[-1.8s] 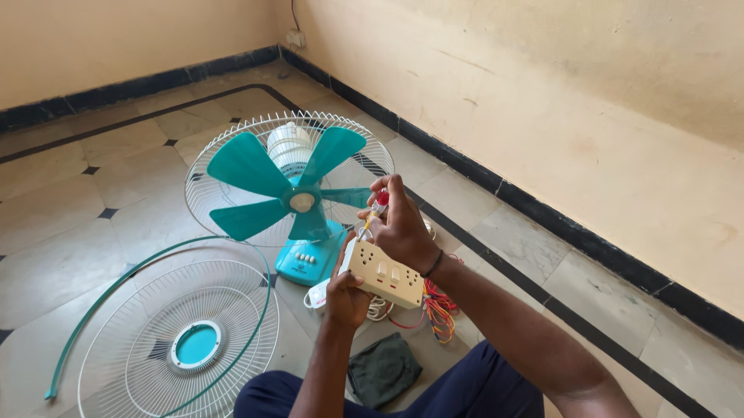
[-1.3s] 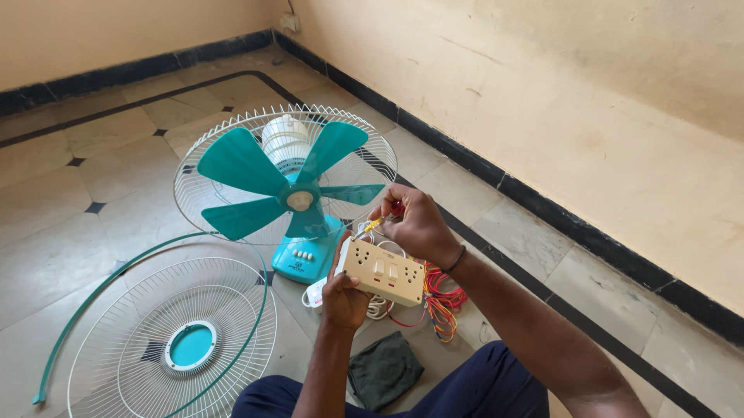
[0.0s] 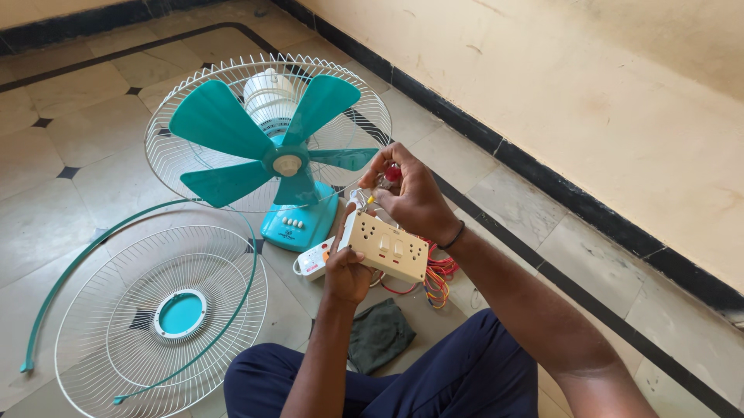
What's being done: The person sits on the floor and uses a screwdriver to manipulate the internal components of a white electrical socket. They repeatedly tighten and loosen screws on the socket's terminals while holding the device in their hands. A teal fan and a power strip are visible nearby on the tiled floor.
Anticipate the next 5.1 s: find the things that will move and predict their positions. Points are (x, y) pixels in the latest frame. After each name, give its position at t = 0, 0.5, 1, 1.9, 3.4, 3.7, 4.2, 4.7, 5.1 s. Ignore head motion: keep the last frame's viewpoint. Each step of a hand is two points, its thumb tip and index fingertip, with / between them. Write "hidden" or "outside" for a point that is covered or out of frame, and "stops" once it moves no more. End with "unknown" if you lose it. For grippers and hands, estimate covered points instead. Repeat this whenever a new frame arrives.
right hand: (377, 190)/(374, 168) (388, 191)/(388, 186) (397, 182)/(386, 175) (400, 175)/(376, 172) (389, 173)/(378, 159) (379, 173)/(378, 159) (392, 173)/(382, 156) stops

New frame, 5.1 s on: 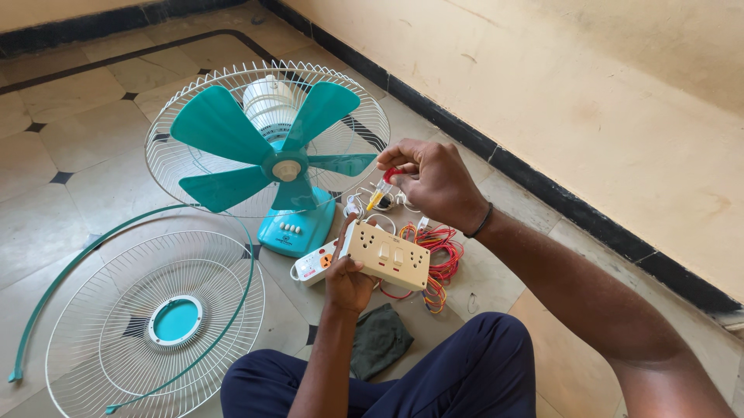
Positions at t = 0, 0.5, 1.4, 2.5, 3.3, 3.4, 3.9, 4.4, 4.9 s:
cream switch and socket box: (387, 254) (388, 255) (390, 256) (402, 263) (407, 260) (408, 258) (407, 258) (412, 260) (414, 256)
red and yellow tester screwdriver: (382, 188) (382, 188) (376, 189) (398, 218) (397, 217) (399, 214) (393, 213) (393, 224) (401, 213)
left hand: (355, 267)/(354, 215) (355, 266)/(355, 213) (361, 267)/(362, 211) (370, 273)/(374, 220) (383, 270)/(382, 219) (385, 266)/(385, 215) (385, 265)/(382, 217) (387, 265)/(391, 219) (386, 265)/(390, 216)
right hand: (392, 176)/(379, 159) (391, 180)/(380, 154) (363, 201)/(365, 193) (388, 227)/(392, 219) (393, 225)/(406, 228) (395, 223)/(406, 223) (389, 225)/(400, 223) (397, 230)/(401, 223) (401, 224)/(396, 213)

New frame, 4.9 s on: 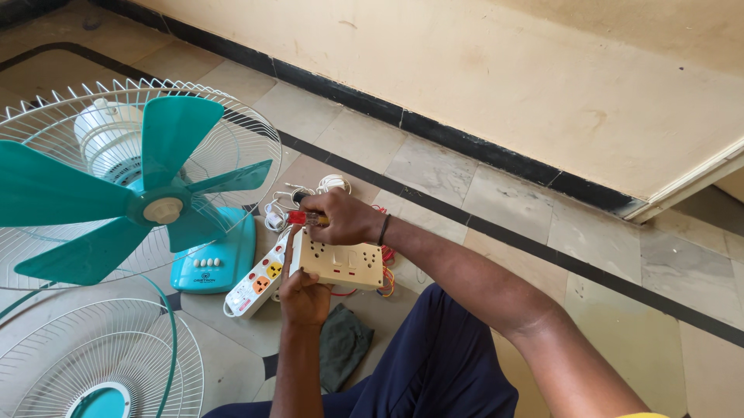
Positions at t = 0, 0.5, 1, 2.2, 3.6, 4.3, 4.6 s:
cream switch and socket box: (338, 260) (336, 261) (336, 266) (315, 293) hidden (281, 290) (243, 297)
red and yellow tester screwdriver: (310, 218) (310, 224) (309, 231) (328, 231) (483, 204) (348, 251) (316, 352)
left hand: (309, 281)/(301, 224) (305, 277)/(299, 227) (308, 279)/(302, 232) (270, 317)/(285, 243) (244, 297)/(261, 239) (237, 313)/(256, 237) (204, 324)/(203, 255)
right hand: (313, 231)/(305, 220) (306, 234)/(318, 229) (310, 239)/(315, 231) (316, 248)/(318, 249) (438, 216)/(434, 223) (327, 266)/(329, 269) (325, 372)/(320, 354)

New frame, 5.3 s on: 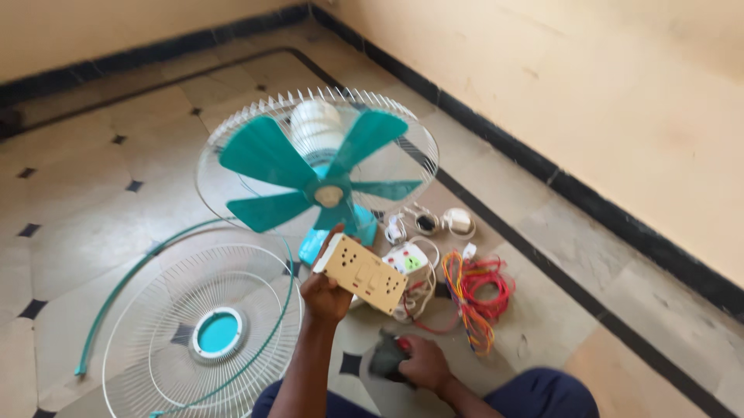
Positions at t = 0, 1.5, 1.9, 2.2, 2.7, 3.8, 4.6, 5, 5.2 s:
cream switch and socket box: (362, 274) (383, 251) (398, 284) (385, 239) (376, 253) (394, 270) (415, 290) (423, 296) (424, 297)
red and yellow tester screwdriver: (406, 347) (444, 243) (399, 224) (383, 280) (429, 295) (462, 305) (443, 256) stops
dark green cloth: (389, 358) (433, 253) (388, 231) (404, 270) (420, 298) (425, 373) stops
left hand: (329, 285)/(342, 227) (358, 264)/(371, 201) (373, 269)/(383, 214) (360, 259)/(375, 206) (336, 268)/(350, 202) (360, 281)/(379, 214) (380, 297)/(410, 230) (391, 301)/(420, 236) (391, 300)/(419, 237)
right hand: (404, 361)/(400, 343) (440, 254)/(440, 238) (400, 235)/(399, 218) (386, 282)/(391, 276) (435, 297)/(435, 287) (446, 314)/(445, 308) (430, 257)/(424, 246) (426, 257)/(428, 249) (425, 257)/(430, 249)

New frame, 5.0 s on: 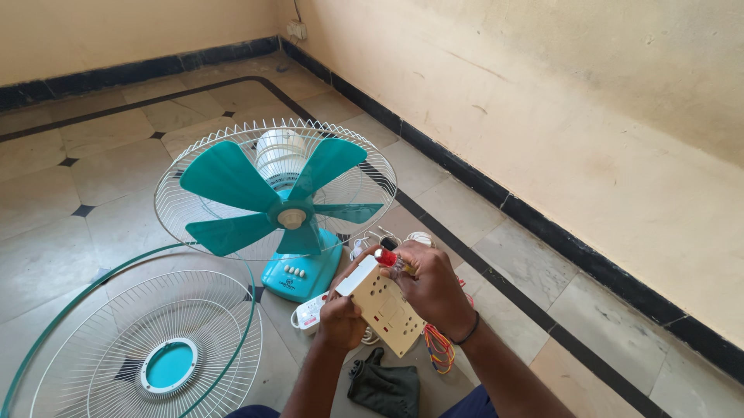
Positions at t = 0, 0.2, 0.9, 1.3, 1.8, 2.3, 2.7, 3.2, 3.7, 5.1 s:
red and yellow tester screwdriver: (400, 265) (401, 261) (398, 262) (398, 258) (390, 262) (396, 257) (420, 242) (412, 238) (408, 241) (408, 258)
right hand: (383, 268)/(385, 260) (382, 268)/(387, 260) (383, 270)/(381, 261) (380, 267)/(384, 262) (389, 264)/(391, 256) (382, 262)/(394, 260) (411, 235)/(397, 244) (402, 246)/(404, 219) (396, 252)/(402, 229) (387, 263)/(406, 244)

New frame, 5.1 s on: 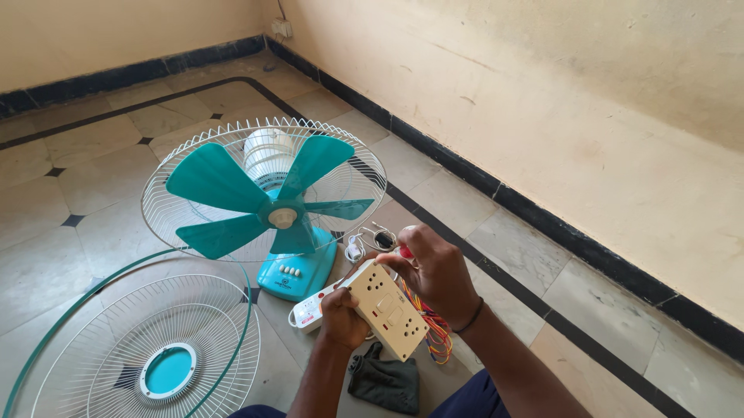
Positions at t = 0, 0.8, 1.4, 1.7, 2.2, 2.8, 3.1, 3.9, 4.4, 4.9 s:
right hand: (381, 259)/(399, 240) (406, 246)/(408, 234) (401, 246)/(398, 228) (395, 246)/(402, 241) (389, 257)/(413, 257) (407, 260)/(400, 241) (401, 250)/(402, 242) (394, 245)/(395, 219) (414, 250)/(404, 222) (403, 256)/(406, 242)

